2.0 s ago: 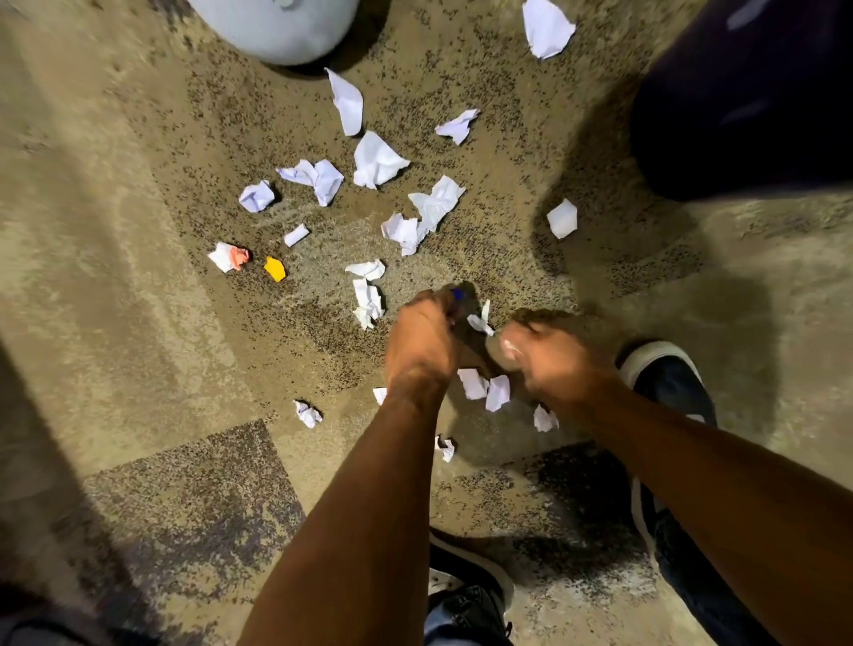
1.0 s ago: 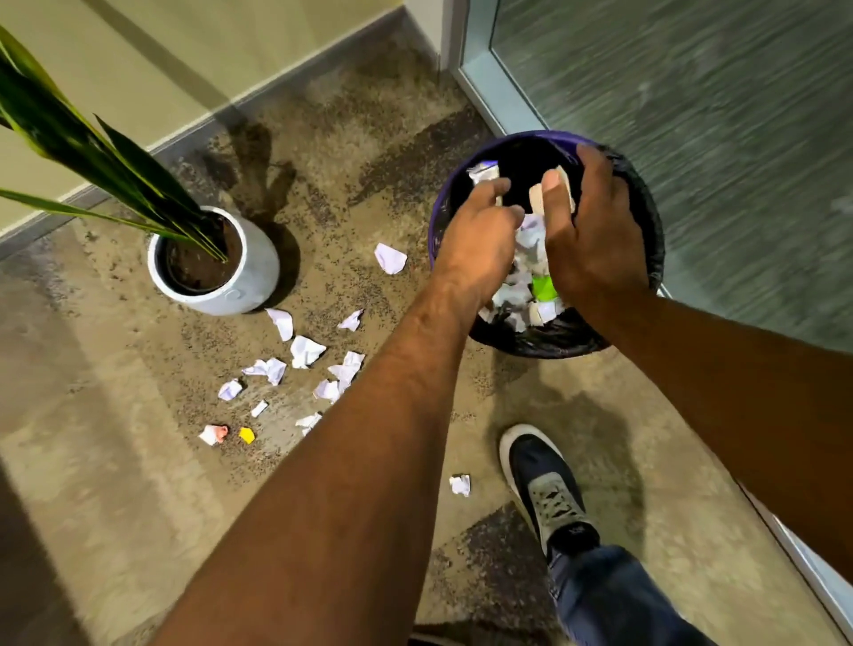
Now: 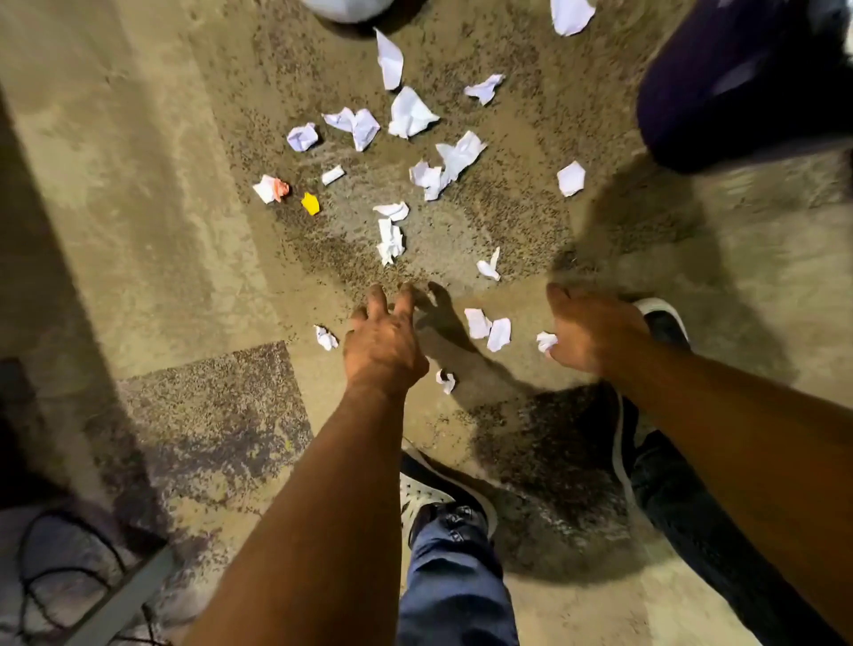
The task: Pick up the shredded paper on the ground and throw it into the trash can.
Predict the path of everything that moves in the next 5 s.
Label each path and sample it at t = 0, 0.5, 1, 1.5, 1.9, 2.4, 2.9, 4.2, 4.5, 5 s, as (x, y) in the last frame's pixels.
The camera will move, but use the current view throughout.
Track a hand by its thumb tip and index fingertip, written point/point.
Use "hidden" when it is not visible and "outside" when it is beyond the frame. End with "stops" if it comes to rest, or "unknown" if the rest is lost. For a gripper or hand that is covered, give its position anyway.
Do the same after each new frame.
small white paper scrap: (477, 322) (477, 322) (477, 322) (477, 322) (449, 329) (457, 339) (499, 286) hidden hidden hidden
small white paper scrap: (498, 334) (498, 334) (476, 346) (476, 326) hidden hidden hidden hidden hidden hidden
small curled white paper scrap: (445, 381) (445, 381) (445, 381) (445, 381) (445, 385) (448, 364) (462, 285) hidden hidden hidden
small flat white paper scrap: (394, 334) (394, 334) (387, 329) (428, 381) (413, 381) hidden hidden hidden hidden hidden
left hand: (412, 351)/(400, 281) (371, 372)/(339, 320) (412, 365)/(396, 314) (401, 380)/(398, 338) (456, 389)/(415, 365) (433, 379)/(430, 369) (453, 296)/(449, 295) outside outside (452, 152)/(432, 135)
right hand: (548, 341)/(552, 285) (528, 368)/(523, 335) (464, 337)/(487, 320) (474, 330)/(466, 326) (423, 333)/(447, 315) (458, 343)/(447, 337) (490, 277)/(486, 280) outside outside (571, 203)/(575, 175)

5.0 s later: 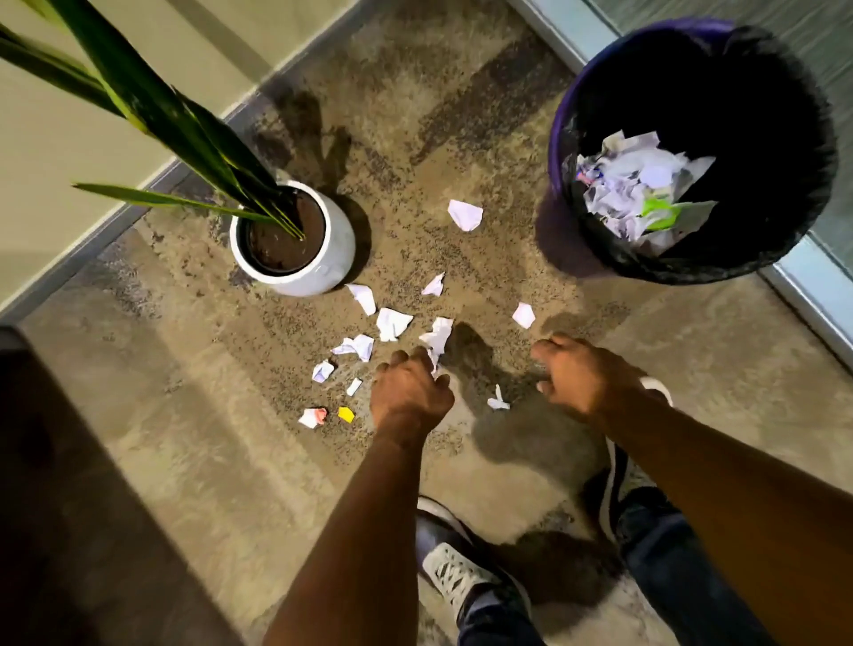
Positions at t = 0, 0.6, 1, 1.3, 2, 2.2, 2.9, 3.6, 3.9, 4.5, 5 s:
wrinkled white paper scrap: (437, 336) (437, 336) (437, 336) (437, 336) (437, 336) (437, 336) (437, 336) (437, 336) (437, 336) (457, 331) (460, 329)
crumpled white paper scrap: (422, 367) (422, 367) (422, 367) (422, 367) (435, 337) hidden hidden (400, 443) stops
pentagonal white paper scrap: (524, 314) (524, 314) (524, 314) (524, 314) (513, 340) (506, 341) (498, 359) hidden hidden hidden hidden
small curved white paper scrap: (410, 395) (413, 394) hidden hidden hidden hidden hidden (455, 411) (460, 400) hidden hidden
left hand: (446, 379)/(426, 365) (438, 438)/(429, 378) (417, 421)/(420, 396) (436, 405)/(424, 375) (444, 358)/(452, 330) (475, 359)/(456, 339) (440, 360)/(443, 336) (455, 415)/(434, 402) (445, 428)/(449, 393) (376, 389)/(364, 378) (352, 396)/(316, 405)
right hand: (538, 378)/(530, 354) (489, 416)/(481, 377) (500, 422)/(479, 401) (487, 383)/(482, 383) (512, 334)/(510, 311) (507, 344)/(505, 316) (503, 370)/(493, 360) (484, 411)/(501, 399) (484, 404)/(494, 398) (462, 340)/(461, 327) (446, 338)/(468, 315)

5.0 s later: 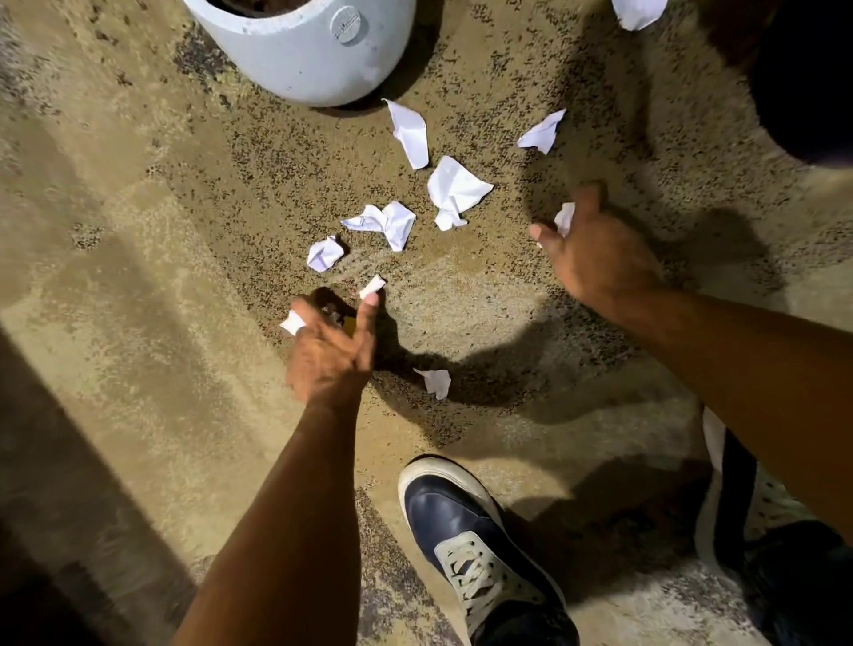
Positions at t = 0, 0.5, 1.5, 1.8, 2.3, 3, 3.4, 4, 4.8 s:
yellow paper scrap: (384, 322) (384, 322) (384, 322) (384, 322) (384, 322) (384, 322) (384, 322) (384, 322) (432, 236)
wrinkled white paper scrap: (564, 218) (550, 261) hidden hidden hidden hidden hidden hidden hidden
crumpled white paper scrap: (435, 382) (435, 382) (435, 382) (435, 382) (435, 382) (435, 382) (435, 382) (436, 401) (414, 362)
left hand: (370, 297)/(310, 300) (418, 305)/(403, 301) unknown
right hand: (542, 229)/(589, 195) (541, 275)/(542, 247) unknown

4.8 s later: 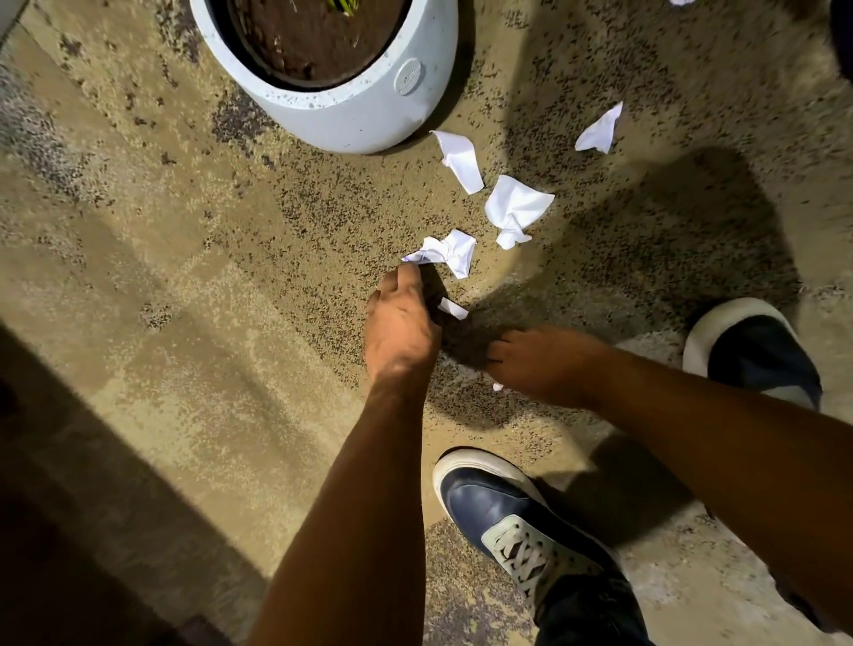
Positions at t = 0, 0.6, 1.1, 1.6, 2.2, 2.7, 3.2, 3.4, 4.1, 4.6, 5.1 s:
yellow paper scrap: (507, 265) (535, 191) (501, 197) (501, 197) (501, 197) (501, 197) (501, 197) (501, 197) (501, 197) (501, 197) (494, 212)
long white paper scrap: (460, 161) (460, 161) (460, 161) (460, 161) (488, 157) (526, 230) (792, 220) outside hidden hidden hidden
large crumpled white paper scrap: (514, 208) (513, 209) (491, 236) hidden hidden hidden hidden hidden hidden hidden hidden
twisted white paper scrap: (444, 252) (425, 256) (427, 255) (399, 269) hidden hidden hidden hidden hidden hidden hidden
left hand: (407, 318)/(415, 274) (474, 296)/(458, 260) (445, 281)/(427, 245) (429, 274)/(421, 276) (457, 283)/(441, 292) (455, 307)/(450, 327) (729, 123)/(685, 204) outside unknown
right hand: (514, 371)/(487, 361) (549, 208)/(550, 192) (474, 278)/(483, 205) (507, 287)/(487, 278) (530, 171)/(496, 120) (541, 217)/(537, 202) (828, 201)/(808, 146) outside unknown

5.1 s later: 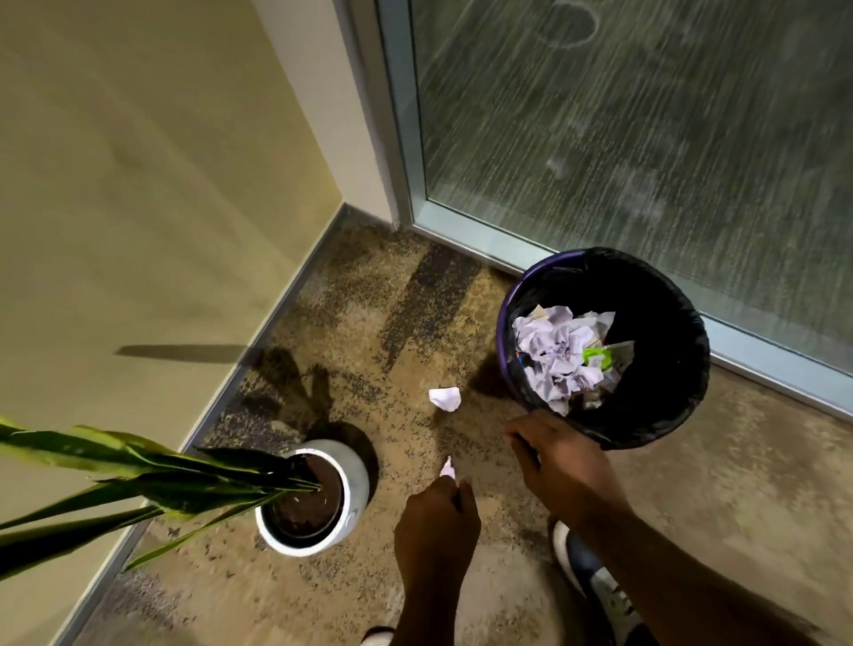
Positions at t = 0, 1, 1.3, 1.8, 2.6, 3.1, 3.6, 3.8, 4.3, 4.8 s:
yellow paper scrap: (416, 528) (419, 534) (420, 529) (443, 506) (481, 359) (593, 359) stops
large flat white paper scrap: (445, 398) (446, 399) (452, 437) (449, 445) (578, 376) hidden hidden hidden hidden hidden
triangular white paper scrap: (448, 469) (448, 469) (448, 469) (448, 469) (448, 469) (448, 469) (446, 442) (444, 441) (463, 471) hidden
left hand: (465, 473)/(455, 505) (401, 543)/(402, 516) (406, 532)/(407, 521) (427, 507)/(428, 507) (500, 354)/(504, 350) (465, 427)/(456, 417) (459, 485)/(457, 458) (458, 487)/(453, 460) (473, 479)/(468, 458) (526, 400)/(524, 359)
right hand: (510, 438)/(503, 433) (433, 445)/(424, 423) (429, 501)/(431, 460) (462, 475)/(450, 465) (578, 372)/(575, 357) (487, 431)/(481, 421) (458, 467)/(451, 456) (449, 465)/(443, 452) (476, 472)/(466, 464) (559, 399)/(553, 389)

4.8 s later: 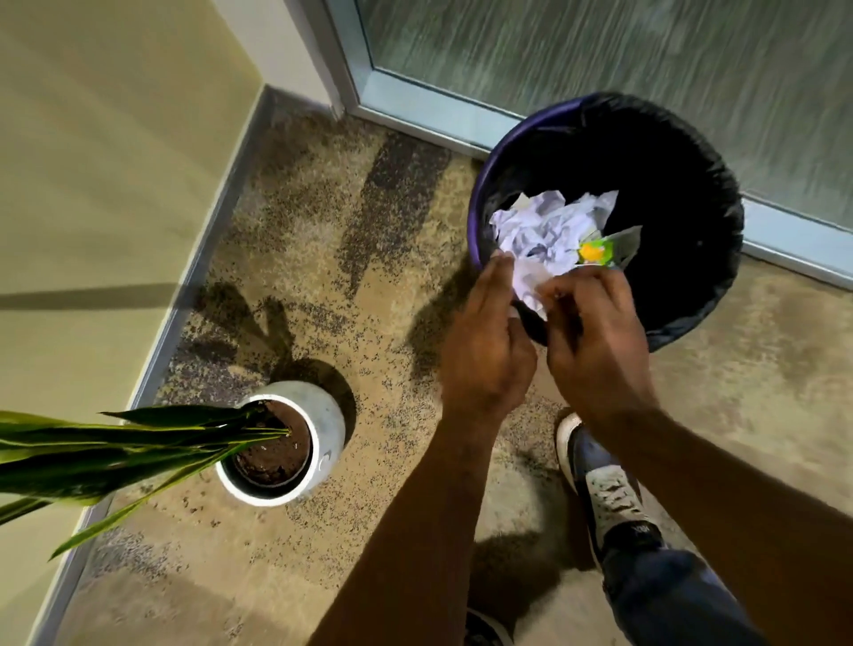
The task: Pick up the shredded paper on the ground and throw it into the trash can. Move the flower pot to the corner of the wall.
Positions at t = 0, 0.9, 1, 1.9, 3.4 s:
white flower pot with snake plant: (280, 444) (280, 444) (280, 444) (281, 432) (270, 119)
left hand: (512, 308)/(507, 255) (288, 490)/(277, 509) (267, 491)/(249, 521) (271, 481)/(269, 471) (278, 182)/(244, 139)
right hand: (555, 302)/(547, 290) (338, 430)/(351, 398) (319, 427)/(332, 392) (320, 435)/(327, 424) (313, 135)/(311, 133)

